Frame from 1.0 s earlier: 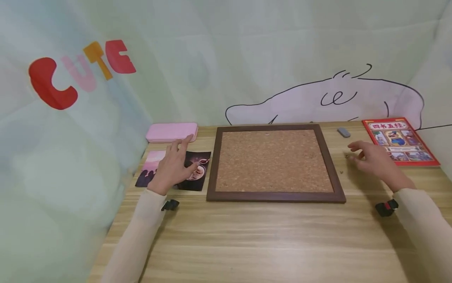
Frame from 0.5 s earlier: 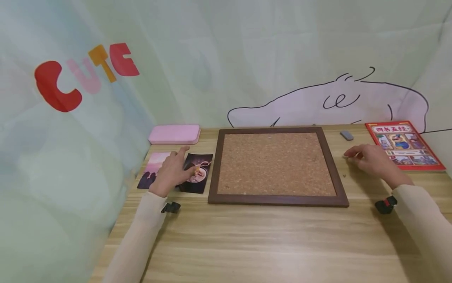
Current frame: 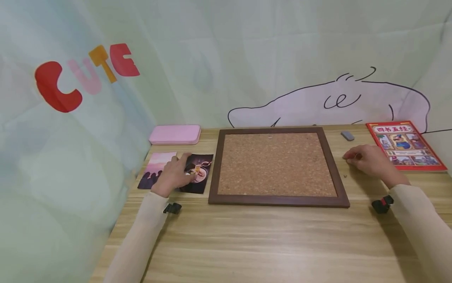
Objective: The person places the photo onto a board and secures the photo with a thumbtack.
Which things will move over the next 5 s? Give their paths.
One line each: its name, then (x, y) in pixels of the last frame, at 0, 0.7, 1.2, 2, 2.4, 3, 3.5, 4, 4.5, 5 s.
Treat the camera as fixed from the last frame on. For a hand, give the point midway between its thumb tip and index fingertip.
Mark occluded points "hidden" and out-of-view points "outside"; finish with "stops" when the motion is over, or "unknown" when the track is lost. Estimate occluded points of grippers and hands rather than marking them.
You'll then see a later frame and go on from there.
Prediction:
dark ramen bowl photo: (197, 173) (196, 173) (196, 170) (196, 152) (206, 148) (228, 147) (237, 149) (240, 149) (245, 153) (247, 158)
small metal thumbtack: (345, 158) (346, 158) (346, 157) (337, 148) (330, 144) (312, 133) (291, 129) (273, 125) (260, 128) (250, 136)
left hand: (186, 163) (184, 166) (179, 162) (180, 147) (190, 142) (211, 141) (220, 143) (223, 143) (228, 147) (230, 152)
right hand: (336, 159) (335, 159) (336, 158) (326, 148) (320, 143) (303, 134) (281, 130) (265, 126) (252, 129) (243, 138)

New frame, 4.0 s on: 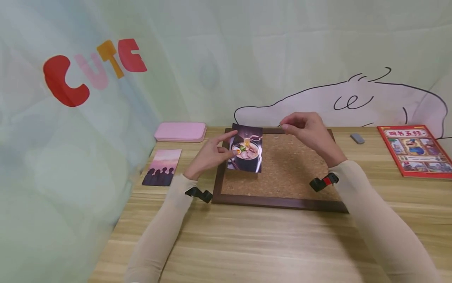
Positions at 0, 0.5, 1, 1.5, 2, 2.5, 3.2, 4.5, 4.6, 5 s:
dark ramen bowl photo: (246, 149) (250, 153) (252, 158) stops
small metal thumbtack: (280, 126) (267, 128) (256, 136) (255, 140) (255, 144) stops
left hand: (229, 142) (234, 147) (235, 151) (234, 154) (233, 156) stops
right hand: (272, 126) (259, 129) (249, 137) (247, 141) (247, 144) stops

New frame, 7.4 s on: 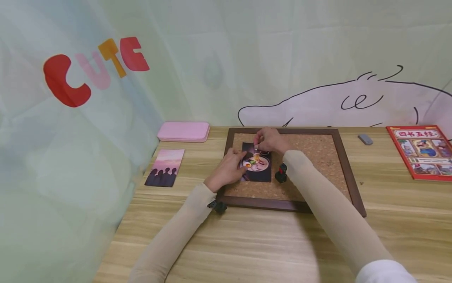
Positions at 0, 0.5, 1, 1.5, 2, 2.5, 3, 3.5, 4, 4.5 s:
pink sunset silhouette photo: (165, 167) (165, 167) (165, 167) (165, 167) (165, 167) (165, 167) (165, 167) (165, 167) (176, 170) (177, 169)
left hand: (238, 160) (231, 155) (202, 146) (184, 150) (169, 152) (162, 157) (162, 161) (163, 162) (163, 163) (156, 161)
right hand: (247, 147) (252, 140) (288, 136) (316, 143) (347, 162) (348, 178) (347, 183) (348, 183) (348, 181) (350, 175)

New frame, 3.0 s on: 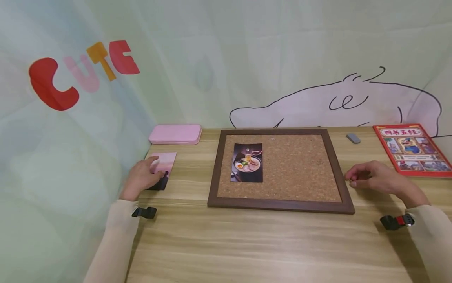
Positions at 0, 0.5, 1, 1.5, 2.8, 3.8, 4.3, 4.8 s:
pink sunset silhouette photo: (162, 170) (162, 170) (163, 170) (164, 169) (192, 154) (216, 150) (226, 156) (246, 156)
small metal thumbtack: (350, 182) (349, 182) (349, 181) (349, 174) (349, 160) (347, 155) (347, 156) (343, 151)
left hand: (154, 164) (154, 165) (155, 166) (148, 164) (168, 147) (190, 142) (201, 145) (222, 145)
right hand: (337, 182) (338, 182) (337, 179) (339, 173) (339, 158) (336, 154) (337, 154) (333, 149)

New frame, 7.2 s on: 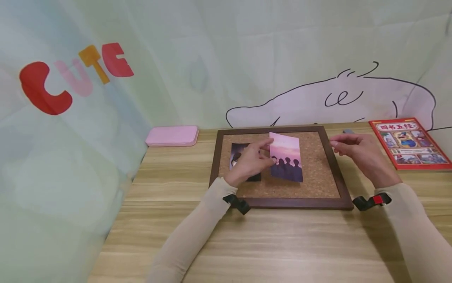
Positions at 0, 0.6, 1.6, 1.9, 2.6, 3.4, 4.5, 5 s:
pink sunset silhouette photo: (286, 157) (294, 160) (305, 158) stops
small metal thumbtack: (330, 141) (322, 139) (321, 136) (321, 137) (311, 141) (302, 146) stops
left hand: (265, 150) (274, 153) (285, 152) (285, 153) stops
right hand: (318, 141) (312, 139) (310, 136) (310, 137) (303, 140) (293, 147) (295, 147) (297, 147)

